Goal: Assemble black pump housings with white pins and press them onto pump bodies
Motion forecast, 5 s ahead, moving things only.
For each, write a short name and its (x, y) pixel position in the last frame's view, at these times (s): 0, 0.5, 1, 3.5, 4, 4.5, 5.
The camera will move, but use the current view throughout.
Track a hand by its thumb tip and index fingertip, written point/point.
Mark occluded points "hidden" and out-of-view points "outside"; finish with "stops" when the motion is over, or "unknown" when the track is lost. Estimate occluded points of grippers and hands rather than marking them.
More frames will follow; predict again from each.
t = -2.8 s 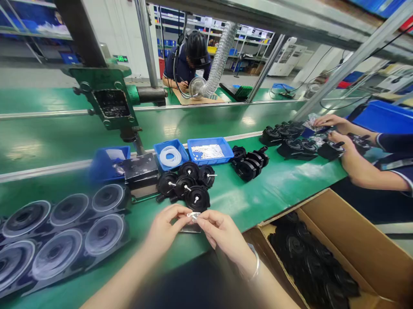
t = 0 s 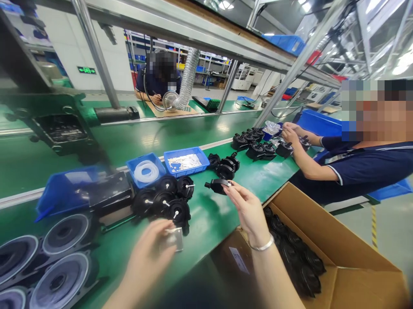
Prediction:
white plastic pin: (229, 185) (181, 209) (163, 227) (174, 229) (191, 216) (259, 160) (182, 233)
black round pump housing: (219, 186) (159, 231) (158, 225) (168, 224) (188, 215) (258, 161) (191, 222)
left hand: (171, 244)/(172, 224) (164, 232)/(162, 211) (157, 233)/(155, 210) (163, 243)/(164, 205) (166, 233)/(168, 215) (175, 248)/(186, 232) (172, 248)/(168, 210)
right hand: (230, 189)/(226, 191) (183, 215)/(180, 221) (165, 230)/(164, 237) (184, 222)/(181, 214) (201, 205)/(183, 205) (279, 158)/(257, 153) (192, 232)/(186, 210)

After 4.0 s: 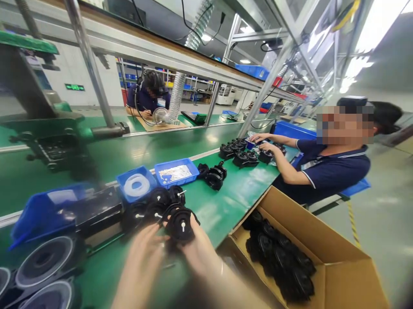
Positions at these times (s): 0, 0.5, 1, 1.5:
white plastic pin: (183, 226) (240, 167) (175, 243) hidden
black round pump housing: (180, 225) (239, 168) (183, 232) (168, 253)
left hand: (158, 245)/(160, 228) (169, 264)/(179, 245) (165, 264)/(159, 223) (156, 268)/(152, 221)
right hand: (192, 214)/(175, 215) (255, 164)/(237, 162) (184, 241)/(178, 219) (164, 272)/(155, 247)

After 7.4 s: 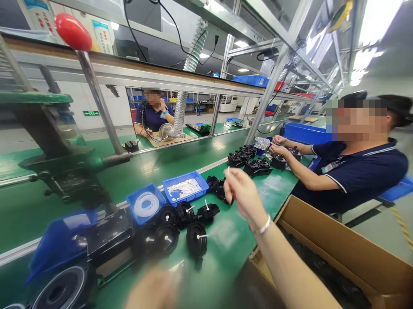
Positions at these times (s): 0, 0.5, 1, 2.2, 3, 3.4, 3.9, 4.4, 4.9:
white plastic pin: (228, 171) hidden hidden (181, 265) (171, 268) (169, 268) (172, 268) (169, 270) (177, 263)
right hand: (226, 170)/(225, 173) (182, 247)/(186, 253) (184, 265)/(184, 266) (184, 256)/(186, 260) (171, 274)/(173, 278) (172, 270)/(172, 277) (178, 260)/(176, 266) (174, 266)/(168, 269) (180, 257)/(174, 261)

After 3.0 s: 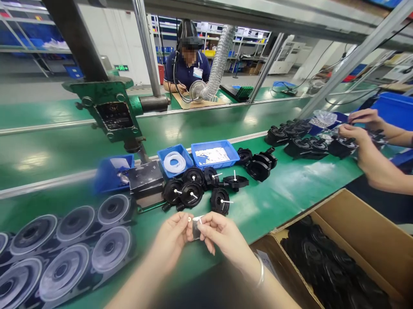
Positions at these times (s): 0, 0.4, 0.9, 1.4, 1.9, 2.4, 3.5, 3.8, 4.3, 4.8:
white plastic pin: (198, 220) (197, 219) (200, 221) (197, 221) (206, 218) (195, 225) (276, 170) (274, 168) (242, 191) (205, 217)
black round pump housing: hidden hidden hidden hidden hidden hidden (271, 165) (267, 167) (234, 189) (191, 218)
left hand: (190, 215)/(194, 221) (192, 215)/(194, 218) (195, 218)/(197, 223) (194, 217)/(196, 230) (191, 213)/(195, 225) (192, 215)/(196, 228) (197, 231)/(201, 224) (201, 230)/(201, 225) (210, 246)/(208, 218) (184, 218)/(191, 206)
right hand: (199, 225)/(199, 227) (200, 222)/(198, 226) (207, 217)/(204, 220) (203, 220)/(196, 220) (210, 215)/(202, 216) (201, 230)/(195, 232) (268, 176)/(262, 177) (276, 168)/(270, 171) (229, 244)/(226, 243) (210, 222)/(207, 228)

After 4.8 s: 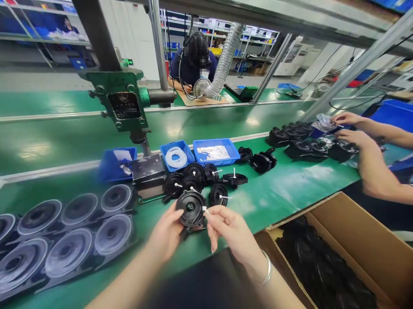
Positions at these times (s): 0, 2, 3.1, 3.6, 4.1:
black round pump housing: (235, 179) (235, 179) (240, 173) (229, 170) (229, 170)
white plastic pin: (205, 209) (198, 212) hidden (227, 204) (227, 204)
black round pump housing: (191, 209) (194, 211) hidden (228, 203) (228, 203)
right hand: (209, 213)/(206, 219) (208, 213)/(207, 197) (245, 169)/(244, 165) (234, 155)/(233, 156) (218, 218)/(214, 213)

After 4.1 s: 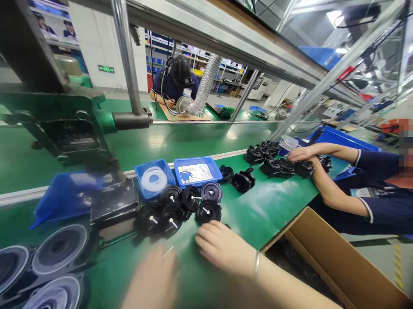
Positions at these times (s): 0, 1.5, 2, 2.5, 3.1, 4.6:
white plastic pin: hidden hidden hidden hidden (186, 166) (176, 252)
right hand: (201, 256)/(196, 249) (183, 181)/(184, 179) (182, 181)/(183, 178) (189, 178)/(190, 175) (184, 174)/(187, 177) (175, 255)/(179, 254)

